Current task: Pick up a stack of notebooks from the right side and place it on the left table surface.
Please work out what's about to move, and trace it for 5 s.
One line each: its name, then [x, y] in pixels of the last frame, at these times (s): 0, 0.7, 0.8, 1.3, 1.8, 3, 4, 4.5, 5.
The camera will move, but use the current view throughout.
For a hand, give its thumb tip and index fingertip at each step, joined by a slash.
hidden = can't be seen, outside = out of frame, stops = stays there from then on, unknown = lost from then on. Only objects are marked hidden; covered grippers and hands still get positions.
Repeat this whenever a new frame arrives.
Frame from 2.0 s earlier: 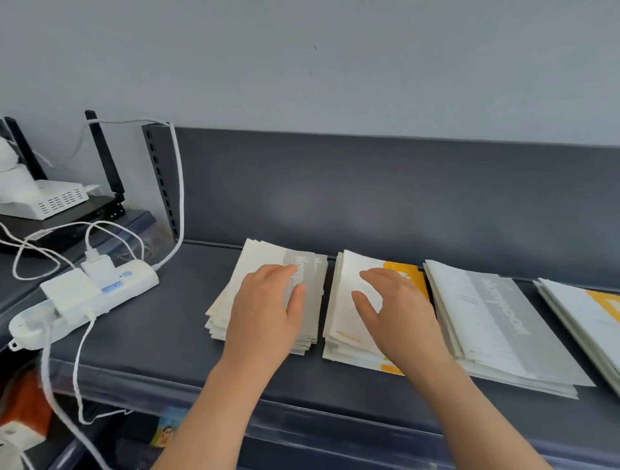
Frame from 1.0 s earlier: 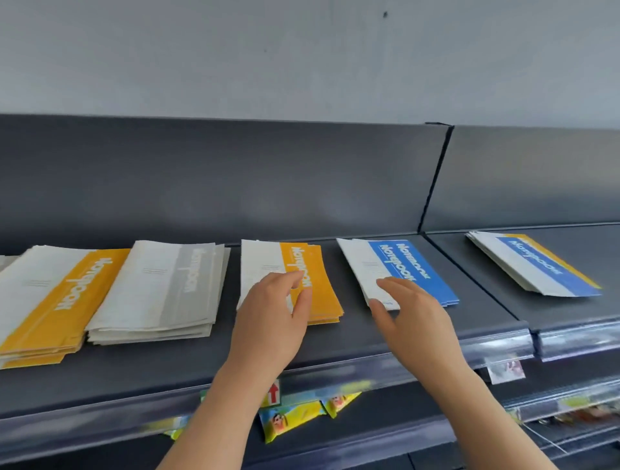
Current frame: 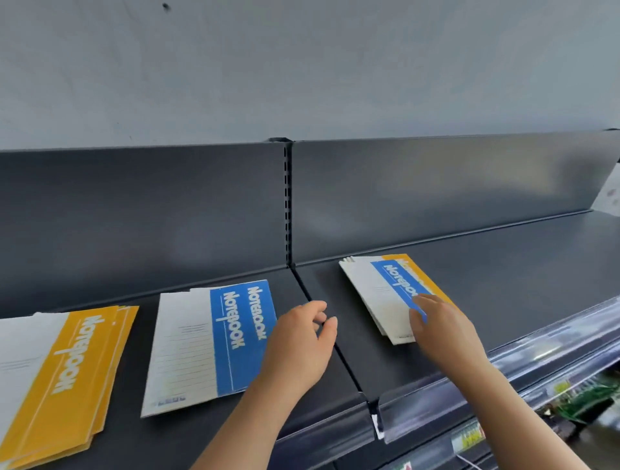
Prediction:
blue and white notebook: [389, 295] [385, 299] [383, 298] [373, 300] [371, 294] [192, 336] [202, 335] stops
small bunch of yellow and white notebooks: [420, 276] [406, 277] [405, 276] [396, 281] [389, 277] [297, 293] [80, 350] [60, 366] [60, 366]
left hand: [332, 313]/[327, 298] [373, 307]/[357, 298] [368, 308]/[352, 297] [355, 313]/[349, 304] [350, 313]/[346, 297] [168, 342]/[158, 321] outside outside [220, 326]/[223, 307]
right hand: [416, 308]/[414, 307] [432, 303]/[413, 293] [432, 302]/[417, 295] [437, 297]/[423, 300] [425, 298]/[417, 295] [326, 296]/[318, 276] [105, 349]/[123, 322] [71, 364]/[93, 343] [311, 322]/[313, 304]

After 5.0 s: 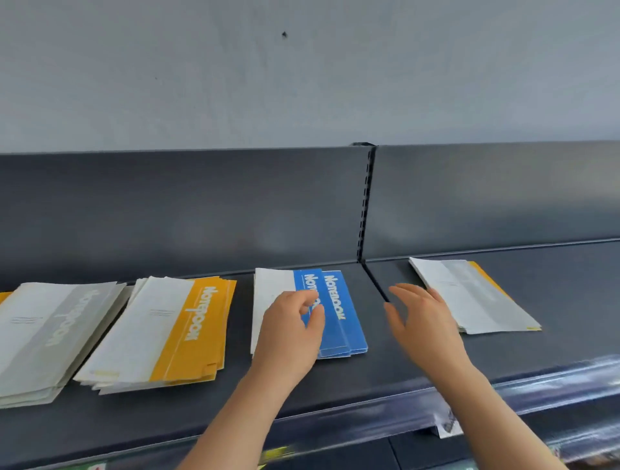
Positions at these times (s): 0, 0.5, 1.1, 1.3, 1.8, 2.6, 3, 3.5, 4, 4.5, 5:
gray and white notebook: [471, 295] [471, 295] [439, 297] [443, 292] [373, 288] [45, 368] outside outside outside stops
left hand: [317, 298]/[318, 284] [434, 305]/[445, 310] [444, 305]/[441, 293] [441, 302]/[451, 287] [366, 304]/[370, 290] outside outside outside outside outside outside
right hand: [390, 308]/[391, 293] [497, 317]/[500, 328] [507, 309]/[495, 314] [501, 308]/[501, 312] [429, 304]/[422, 289] [80, 375]/[84, 339] outside outside outside outside outside

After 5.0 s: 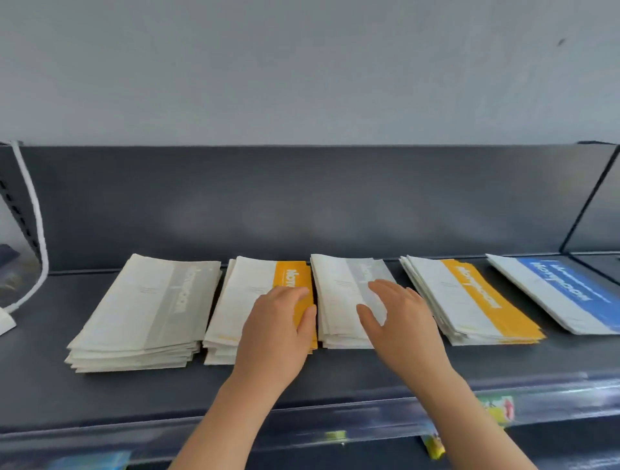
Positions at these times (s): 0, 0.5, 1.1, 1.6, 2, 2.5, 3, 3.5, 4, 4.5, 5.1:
pair of yellow and white notebooks: outside outside outside outside outside outside outside [507, 284] [446, 298] [444, 283] [444, 283]
left hand: [314, 299]/[311, 278] [543, 314]/[530, 293] outside outside outside outside outside [554, 292]/[541, 276] [463, 299]/[440, 280] [442, 289]/[416, 271] [277, 289]/[262, 271]
right hand: [359, 301]/[367, 278] [616, 333]/[611, 307] outside outside outside outside outside [594, 290]/[578, 265] [510, 293]/[506, 294] [492, 286]/[476, 274] [341, 287]/[334, 271]

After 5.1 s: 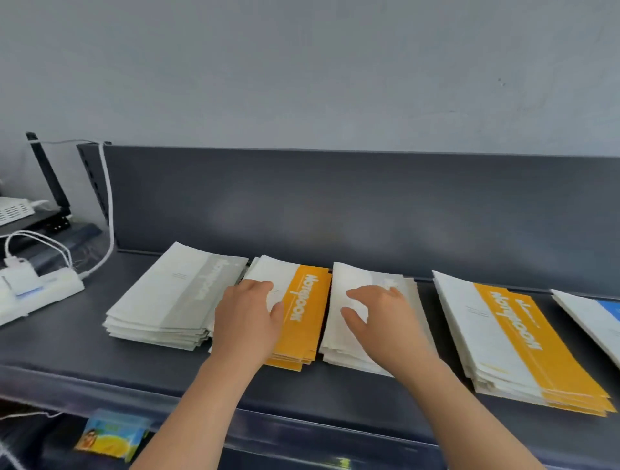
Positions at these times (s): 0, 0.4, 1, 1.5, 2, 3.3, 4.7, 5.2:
gray and white notebook: [179, 289] [179, 289] [179, 289] [192, 291] [169, 268] [138, 269] [145, 272] [164, 259]
thick stack of gray and white notebooks: [177, 298] [177, 298] [191, 301] [192, 296] [171, 263] [142, 264] [150, 264] [166, 256]
left hand: [280, 292]/[271, 272] [247, 298]/[246, 277] [170, 288]/[149, 289] [170, 294]/[177, 285] [138, 282]/[135, 239] [88, 197]/[120, 194] [109, 264]/[119, 233] [120, 239]/[146, 233]
right hand: [344, 300]/[344, 282] [298, 310]/[303, 315] [216, 293]/[230, 277] [219, 296]/[233, 277] [175, 270]/[185, 242] [164, 199]/[174, 212] [164, 271]/[174, 246] [183, 256]/[189, 249]

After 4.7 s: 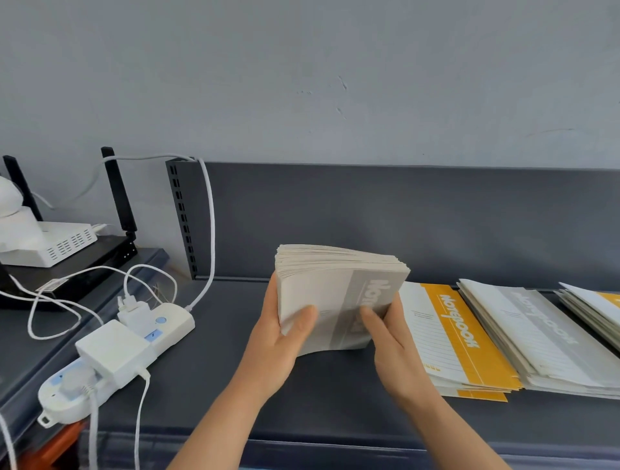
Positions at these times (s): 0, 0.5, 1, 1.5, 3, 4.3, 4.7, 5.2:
gray and white notebook: [339, 308] [334, 290] [361, 283] [370, 291] [289, 318] stops
thick stack of gray and white notebooks: [337, 298] [333, 286] [337, 284] [346, 288] [289, 324] [282, 328] stops
thick stack of yellow and white notebooks: [450, 337] [450, 337] [450, 337] [450, 337] [450, 337] [450, 337] [456, 335] [467, 313]
left hand: [319, 303]/[299, 265] [302, 272]/[309, 261] [320, 274]/[310, 255] [328, 279]/[316, 259] [270, 313]/[266, 324] [402, 306]/[371, 297] [426, 313]/[401, 317] [435, 310]/[416, 293]
right hand: [361, 305]/[365, 276] [353, 285]/[353, 276] [365, 281]/[353, 276] [372, 285]/[359, 280] [312, 316]/[322, 335] [450, 312]/[455, 291] [462, 329]/[460, 307] [475, 304]/[480, 290]

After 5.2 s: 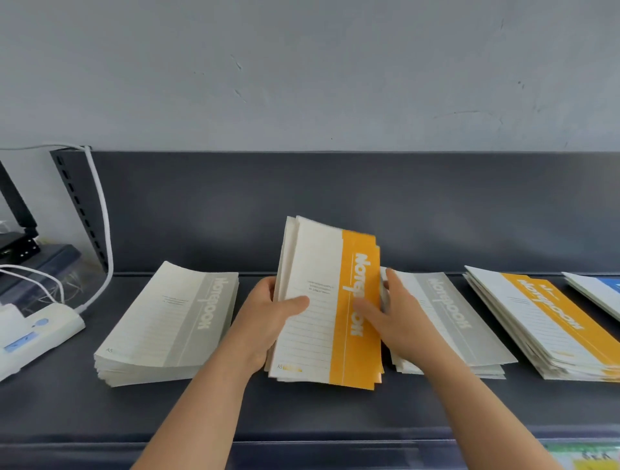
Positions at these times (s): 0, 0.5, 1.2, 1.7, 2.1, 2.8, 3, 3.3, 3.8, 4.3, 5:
thick stack of yellow and white notebooks: [327, 303] [322, 295] [323, 287] [318, 290] [317, 287] [320, 285] [318, 281] [308, 309] [306, 319] stops
left hand: [312, 301]/[301, 284] [309, 257]/[286, 232] [297, 274]/[287, 249] [296, 291]/[283, 263] [293, 311]/[281, 276] [291, 313]/[281, 275] [283, 297]/[282, 269] [274, 303]/[277, 303] [273, 309]/[273, 322] [301, 284]/[284, 268] [420, 303]/[391, 299]
right hand: [354, 292]/[364, 278] [356, 259]/[362, 238] [345, 276]/[351, 264] [344, 303]/[348, 270] [343, 306]/[344, 283] [342, 305]/[346, 277] [339, 298]/[343, 275] [332, 309]/[330, 310] [335, 315]/[339, 323] [360, 296]/[365, 298] [446, 316]/[450, 310]

